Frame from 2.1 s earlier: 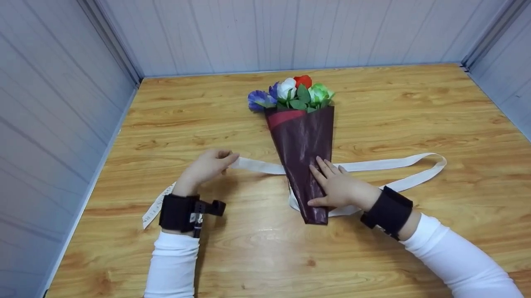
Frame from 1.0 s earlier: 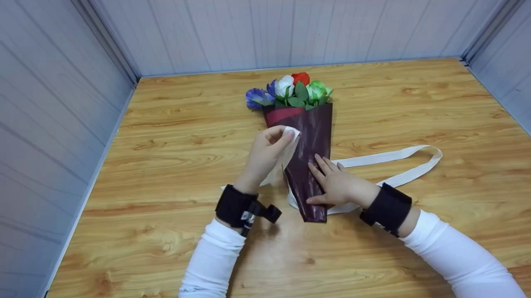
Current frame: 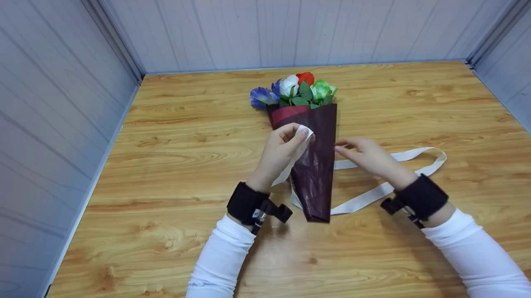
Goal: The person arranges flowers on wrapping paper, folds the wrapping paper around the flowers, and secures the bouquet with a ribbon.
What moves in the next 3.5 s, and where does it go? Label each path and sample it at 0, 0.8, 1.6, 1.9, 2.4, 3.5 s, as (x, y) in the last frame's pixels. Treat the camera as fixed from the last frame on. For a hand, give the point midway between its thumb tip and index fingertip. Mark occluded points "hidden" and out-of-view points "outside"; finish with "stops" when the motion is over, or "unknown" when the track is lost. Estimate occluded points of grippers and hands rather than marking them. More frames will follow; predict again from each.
white ribbon: (344, 165) (344, 166) (342, 166) (340, 169) (324, 157) (322, 152)
left hand: (306, 132) (304, 130) (308, 130) (315, 134) (318, 154) (321, 144)
right hand: (334, 145) (378, 163) (384, 152) (348, 155) (310, 140) (289, 108)

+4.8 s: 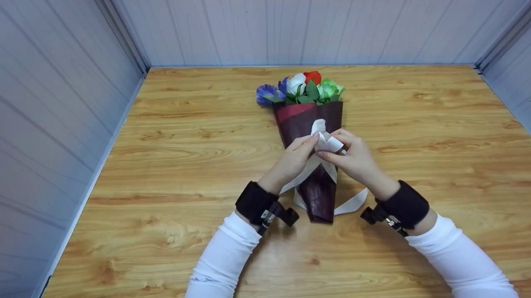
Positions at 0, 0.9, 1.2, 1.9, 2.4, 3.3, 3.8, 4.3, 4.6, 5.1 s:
left hand: (324, 137) (306, 140) (307, 140) (310, 144) (311, 136) (313, 167) (318, 164) (321, 166) (315, 163) (300, 147)

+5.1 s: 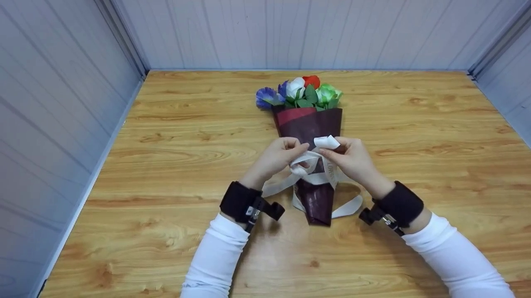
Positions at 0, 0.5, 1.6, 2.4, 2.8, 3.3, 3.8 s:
white ribbon: (318, 166) (313, 163) (314, 159) (313, 155) (316, 155) (317, 156) (320, 154)
left hand: (301, 150) (295, 122) (275, 127) (265, 126) stops
right hand: (317, 147) (320, 151) (329, 146) (336, 149) (340, 142) (346, 138) (344, 146)

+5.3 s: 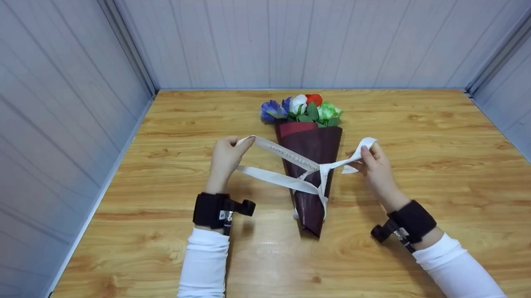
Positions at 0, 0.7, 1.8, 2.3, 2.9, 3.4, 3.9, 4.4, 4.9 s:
white ribbon: (320, 170) (319, 178) (314, 183) (314, 190) (315, 191) (313, 192) (315, 192) (313, 192) (312, 195)
left hand: (242, 144) (236, 147) (217, 144) (220, 147) (203, 159) (191, 160) (177, 152) (169, 155) (180, 141)
right hand: (357, 144) (358, 153) (368, 157) (343, 180) (346, 188) (345, 191) (347, 188) (346, 188) (347, 180)

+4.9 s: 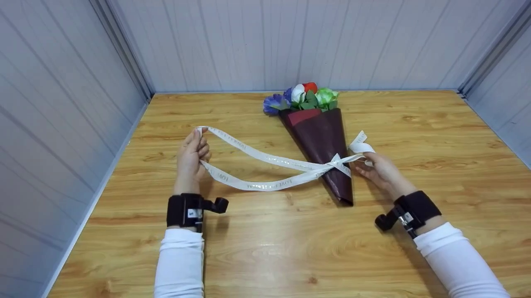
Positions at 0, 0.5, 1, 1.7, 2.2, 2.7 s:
left hand: (198, 128) (229, 133) (233, 169) (197, 139) (217, 135) (299, 175)

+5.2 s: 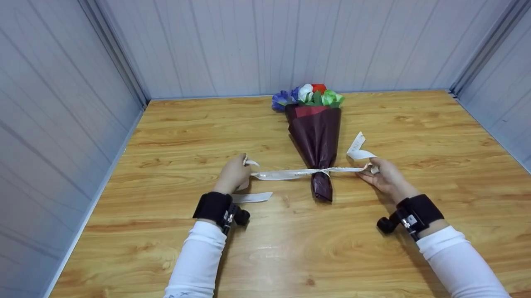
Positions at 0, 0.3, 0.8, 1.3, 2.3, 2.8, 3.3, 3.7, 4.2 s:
left hand: (246, 160) (230, 149) (282, 179) (272, 180) (298, 146) stops
right hand: (363, 157) (373, 159) (364, 154) (341, 175) (345, 175) (360, 175) (375, 150) (329, 135) (304, 145)

